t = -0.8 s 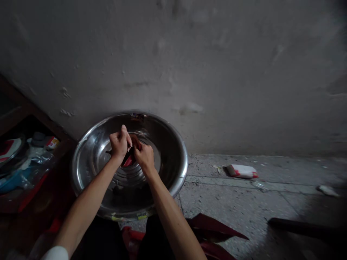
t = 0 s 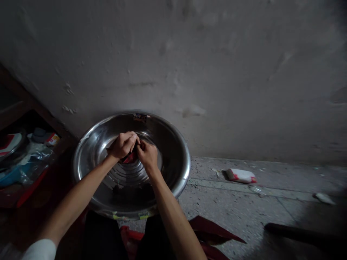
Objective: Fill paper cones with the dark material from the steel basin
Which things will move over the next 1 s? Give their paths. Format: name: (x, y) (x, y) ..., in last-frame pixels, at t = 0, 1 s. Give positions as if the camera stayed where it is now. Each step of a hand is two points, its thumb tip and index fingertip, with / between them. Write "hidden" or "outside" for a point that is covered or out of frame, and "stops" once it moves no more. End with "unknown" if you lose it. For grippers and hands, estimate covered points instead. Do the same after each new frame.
left hand: (138, 135)/(136, 149) (126, 149)/(131, 146)

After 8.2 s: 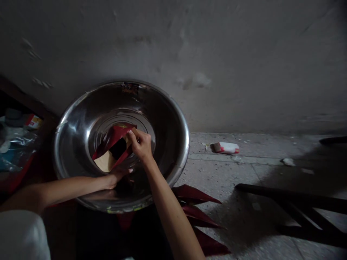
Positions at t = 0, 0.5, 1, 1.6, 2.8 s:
red paper pouch with tan lining: (115, 148) (114, 148) (114, 149) (116, 140) (117, 142)
left hand: (132, 169)/(130, 180) (134, 167)/(133, 175) (129, 164)/(125, 177) (112, 145)/(110, 175) (112, 124)/(115, 143)
right hand: (128, 130)/(134, 143) (128, 134)/(135, 146) (127, 132)/(132, 144) (126, 125)/(125, 135) (123, 128)/(118, 128)

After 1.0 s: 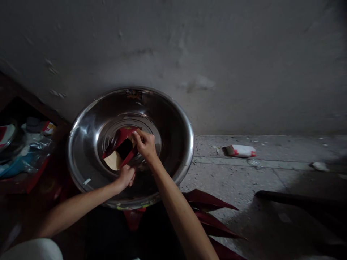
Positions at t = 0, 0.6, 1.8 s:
red paper pouch with tan lining: (123, 148) (124, 140) (125, 142)
left hand: (136, 165)/(133, 176) (121, 141)/(119, 169) (121, 124)/(123, 142)
right hand: (134, 132)/(139, 143) (132, 126)/(132, 135) (130, 129)/(126, 129)

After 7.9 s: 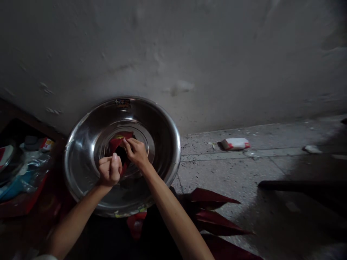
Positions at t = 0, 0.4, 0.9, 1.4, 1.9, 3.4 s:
red paper pouch with tan lining: (120, 149) (120, 147) (119, 147) (119, 152) (114, 144) (110, 143)
left hand: (116, 157)/(120, 174) (121, 158)/(124, 164) (123, 160)/(128, 158) (99, 147)/(109, 137) (82, 137)/(100, 130) (75, 124)/(98, 119)
right hand: (124, 140)/(124, 149) (123, 143)/(121, 146) (123, 143)/(121, 147) (125, 139)/(121, 138) (105, 165)/(96, 151) (115, 140)/(113, 129)

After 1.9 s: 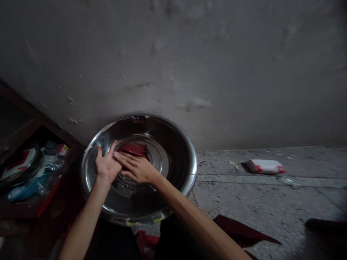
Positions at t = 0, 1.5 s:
left hand: (102, 144)/(118, 139) (98, 132)/(117, 129)
right hand: (122, 174)/(114, 158) (133, 150)/(131, 139)

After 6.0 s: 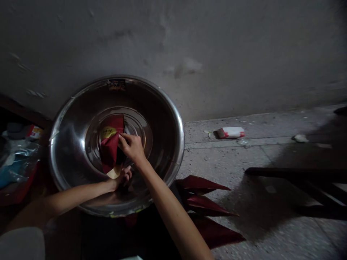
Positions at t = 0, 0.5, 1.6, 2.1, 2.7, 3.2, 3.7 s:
red paper pouch with tan lining: (112, 143) (110, 144) (107, 143) (108, 129) (106, 121) (112, 134) (116, 135)
right hand: (118, 136)/(115, 140) (115, 140)/(112, 146) (109, 137)/(102, 132) (80, 167)/(72, 145) (105, 129)/(105, 121) (124, 125)/(119, 123) (127, 126)/(123, 121)

